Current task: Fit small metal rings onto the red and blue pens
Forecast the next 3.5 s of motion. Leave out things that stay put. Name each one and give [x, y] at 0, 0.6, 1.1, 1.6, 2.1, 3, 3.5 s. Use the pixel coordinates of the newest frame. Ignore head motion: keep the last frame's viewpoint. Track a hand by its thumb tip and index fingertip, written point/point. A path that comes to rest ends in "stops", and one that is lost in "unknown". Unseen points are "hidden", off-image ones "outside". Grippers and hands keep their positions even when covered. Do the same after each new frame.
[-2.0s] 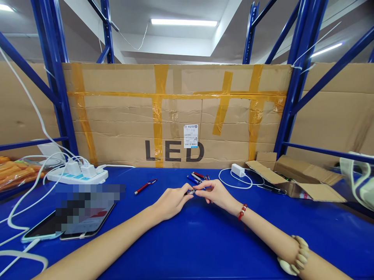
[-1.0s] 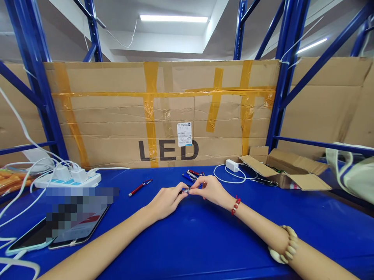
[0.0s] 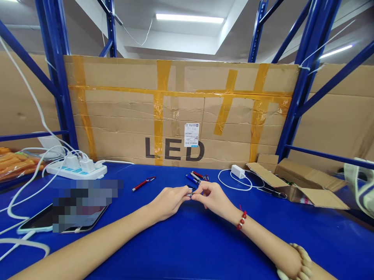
left hand: [189, 196]/[189, 198] [187, 194]/[193, 193] [185, 187]/[188, 188] [188, 195]/[191, 195] [189, 198]/[189, 198] [191, 201]/[190, 200] [189, 196]/[192, 197]
right hand: [191, 196]/[195, 198] [190, 191]/[194, 200] [193, 189]/[191, 185] [198, 191]/[195, 197] [196, 196]/[199, 201] [190, 195]/[200, 202] [191, 194]/[197, 200]

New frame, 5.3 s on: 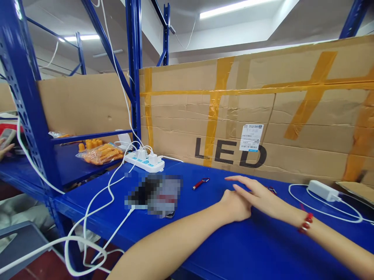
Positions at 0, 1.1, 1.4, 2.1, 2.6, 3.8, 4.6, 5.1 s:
blue pen with metal tip: hidden [243, 189] [244, 190] [239, 183] [235, 178] [243, 188] [239, 189] [239, 188]
right hand: [228, 186]/[220, 179] [238, 185]/[230, 178] [161, 197]/[162, 174] [225, 177]/[219, 174] [239, 181]/[235, 178] [246, 189]/[245, 191] [241, 188]/[243, 193] [242, 185]/[241, 191]

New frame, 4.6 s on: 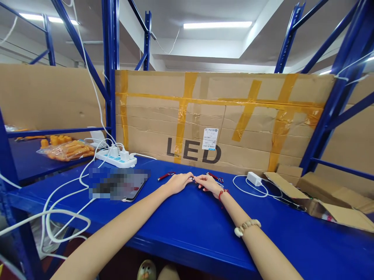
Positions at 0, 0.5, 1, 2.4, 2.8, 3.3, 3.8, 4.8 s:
right hand: [193, 177]/[195, 182] [194, 175]/[194, 181] [195, 177]/[193, 178] [195, 176]/[194, 172] [193, 179]/[193, 177] [192, 181]/[192, 181] [193, 180]/[193, 183] [194, 178]/[193, 179]

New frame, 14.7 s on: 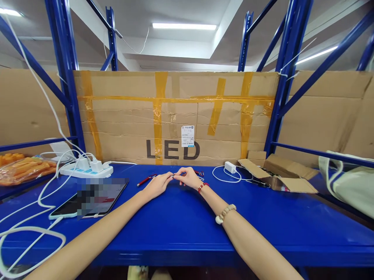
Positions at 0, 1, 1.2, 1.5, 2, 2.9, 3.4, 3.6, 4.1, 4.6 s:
left hand: [172, 178]/[174, 180] [174, 180]/[177, 179] [174, 180]/[178, 178] [173, 179]/[176, 179] [173, 177]/[174, 177] [173, 178]/[170, 178] [173, 176]/[168, 181] [173, 175]/[168, 180] [173, 176]/[169, 184] [171, 179]/[168, 186]
right hand: [172, 177]/[175, 178] [174, 178]/[178, 182] [173, 180]/[179, 182] [174, 177]/[178, 182] [183, 170]/[184, 175] [179, 181]/[177, 177] [179, 178]/[179, 178] [176, 181]/[176, 180] [172, 182]/[175, 179] [173, 179]/[175, 180]

